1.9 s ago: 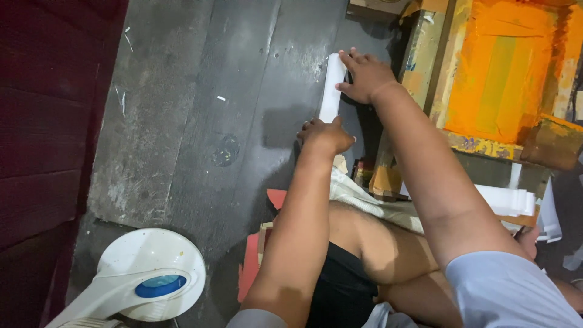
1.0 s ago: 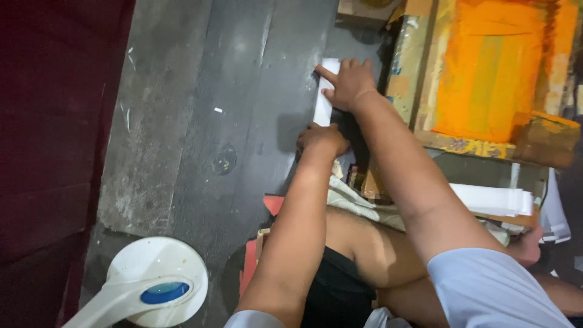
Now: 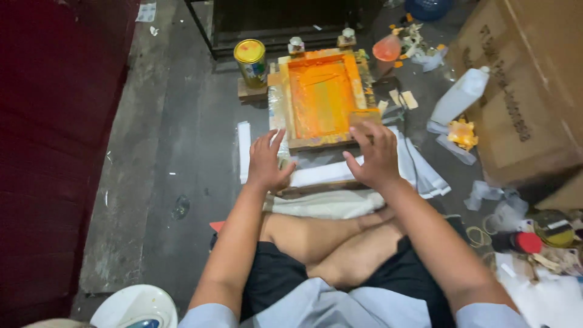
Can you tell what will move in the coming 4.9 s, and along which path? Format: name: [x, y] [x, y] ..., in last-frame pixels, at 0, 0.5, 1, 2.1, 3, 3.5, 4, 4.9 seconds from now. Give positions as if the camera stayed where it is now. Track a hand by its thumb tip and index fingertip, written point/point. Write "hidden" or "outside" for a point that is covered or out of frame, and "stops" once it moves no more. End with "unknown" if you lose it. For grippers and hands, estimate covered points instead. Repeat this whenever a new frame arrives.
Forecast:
single translucent strip: hidden hidden hidden [327, 162] [323, 135] [305, 136] [294, 136] [308, 134]
left hand: [296, 166]/[284, 130] [310, 181]/[304, 159] [296, 180]/[293, 166] [302, 175]/[301, 157] [291, 142]/[286, 132] [331, 140]/[331, 126] [277, 116]/[287, 107] [269, 117]/[282, 111]
right hand: [344, 152]/[349, 128] [356, 164]/[353, 144] [356, 170]/[350, 153] [352, 170]/[351, 153] [354, 146]/[352, 134] [327, 148]/[328, 143] [323, 152]/[323, 150] [339, 137]/[340, 135]

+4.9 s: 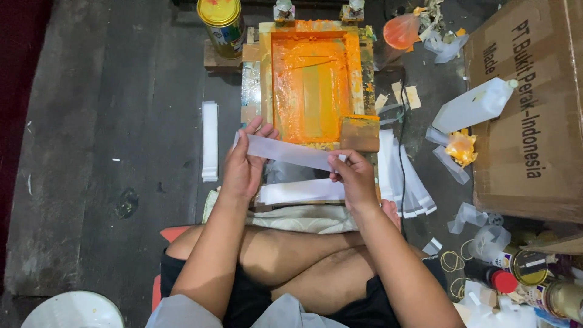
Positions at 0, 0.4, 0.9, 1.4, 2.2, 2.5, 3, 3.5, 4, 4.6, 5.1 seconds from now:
single translucent strip: [291, 153] [306, 149] [347, 168] [325, 159] [312, 154] [315, 153] [309, 150] [309, 147] [311, 144] [312, 145] [309, 158]
left hand: [239, 131]/[258, 118] [251, 138]/[267, 124] [284, 159]/[301, 139] [271, 148]/[289, 135] [257, 143]/[271, 131] [273, 149]/[272, 147] [263, 142]/[262, 143] [263, 147]/[261, 140] [263, 147]/[263, 142] [264, 148]/[250, 134] [306, 164]/[300, 132]
right hand: [331, 159]/[332, 154] [353, 147]/[348, 149] [312, 171]/[314, 163] [344, 149]/[344, 147] [347, 152]/[355, 140] [353, 147]/[360, 139] [351, 145]/[356, 140] [359, 147]/[357, 138] [363, 145]/[361, 143] [356, 149]/[366, 141] [333, 163]/[340, 157]

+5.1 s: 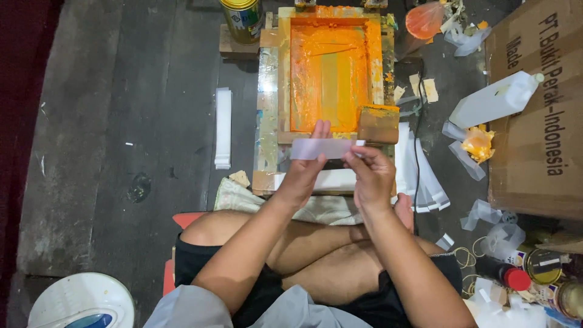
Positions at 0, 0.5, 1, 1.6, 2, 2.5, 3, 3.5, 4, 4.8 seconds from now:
single translucent strip: [326, 149] [312, 158] [319, 143] [330, 146] [350, 165] [368, 173] [312, 155] [307, 152] [302, 147] [310, 153]
left hand: [325, 154]/[318, 122] [325, 149]/[329, 121] [269, 125]/[274, 101] [273, 131]/[284, 105] [300, 149]/[307, 120] [316, 163]/[313, 131] [260, 136]/[270, 110] [257, 134]/[267, 110] [276, 127]/[269, 109] [302, 158]/[303, 125]
right hand: [349, 155]/[356, 149] [332, 164]/[339, 154] [362, 150]/[370, 140] [367, 152]/[374, 124] [336, 164]/[336, 140] [329, 162]/[325, 153] [348, 152]/[343, 141] [352, 148]/[349, 137] [333, 165]/[336, 155] [361, 161]/[376, 130]

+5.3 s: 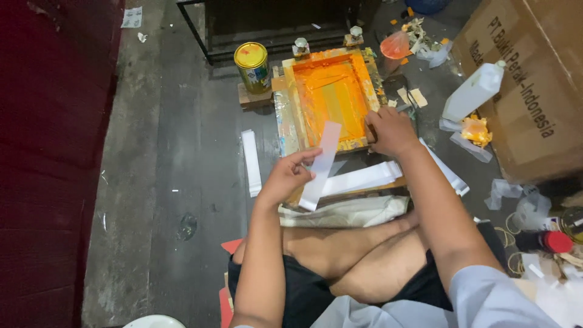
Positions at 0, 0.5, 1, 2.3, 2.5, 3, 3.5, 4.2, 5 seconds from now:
single translucent strip: [321, 166] [327, 133] [346, 95] [340, 90] [336, 96] [336, 96] [336, 96] [336, 96] hidden
wooden screen-printing frame with orange ink: [332, 100] [331, 88] [329, 68] [329, 72] [328, 71] [328, 75] [328, 85] [330, 92] [332, 97]
wooden squeegee: [381, 126] [382, 99] [384, 61] [382, 65] [382, 65] [381, 71] [378, 93] [376, 112] [377, 120]
left hand: [314, 177]/[318, 151] [314, 184]/[326, 166] [331, 163]/[327, 142] [344, 166]/[337, 151] [348, 173]/[337, 156] [316, 147]/[294, 126] [307, 138]/[303, 121] [319, 143]/[299, 135] [317, 154]/[297, 141]
right hand: [372, 147]/[372, 123] [371, 129]/[374, 104] [375, 90]/[376, 68] [375, 95]/[376, 74] [375, 96]/[376, 73] [374, 101]/[376, 76] [372, 123]/[374, 80] [374, 139]/[366, 102] [371, 149]/[364, 110]

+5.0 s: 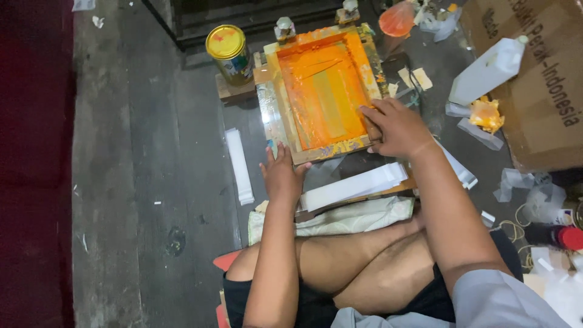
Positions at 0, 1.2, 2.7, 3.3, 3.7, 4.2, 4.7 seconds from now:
wooden squeegee: [378, 120] [320, 92] [323, 92] [334, 127] [321, 93] [339, 144] [329, 107]
left hand: [311, 164]/[287, 148] [320, 171]/[284, 136] [320, 164]/[286, 134] [320, 161]/[285, 133] stops
right hand: [372, 152]/[362, 108] [327, 95]/[310, 86] [324, 97]/[316, 90] [337, 122]/[328, 125] [316, 92]/[312, 85] [339, 144]/[336, 141] [331, 105]/[330, 104]

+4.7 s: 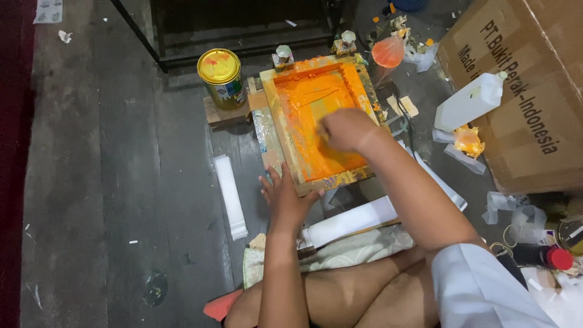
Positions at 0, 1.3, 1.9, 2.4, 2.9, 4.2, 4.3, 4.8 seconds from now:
wooden squeegee: [330, 138] [318, 124] [339, 174] [316, 105] [335, 171] [354, 174] [365, 172] [373, 159]
left hand: [319, 192]/[283, 163] [321, 190]/[283, 162] [318, 192]/[281, 163] [317, 190]/[281, 163] [317, 191]/[280, 163] [315, 196]/[280, 168] [316, 200]/[280, 171] [313, 204]/[280, 176]
right hand: [332, 137]/[329, 135] [317, 126]/[311, 114] [337, 173]/[336, 174] [319, 111]/[314, 108] [335, 174]/[332, 172] [352, 183]/[337, 170] [372, 179]/[350, 166] [362, 178]/[357, 154]

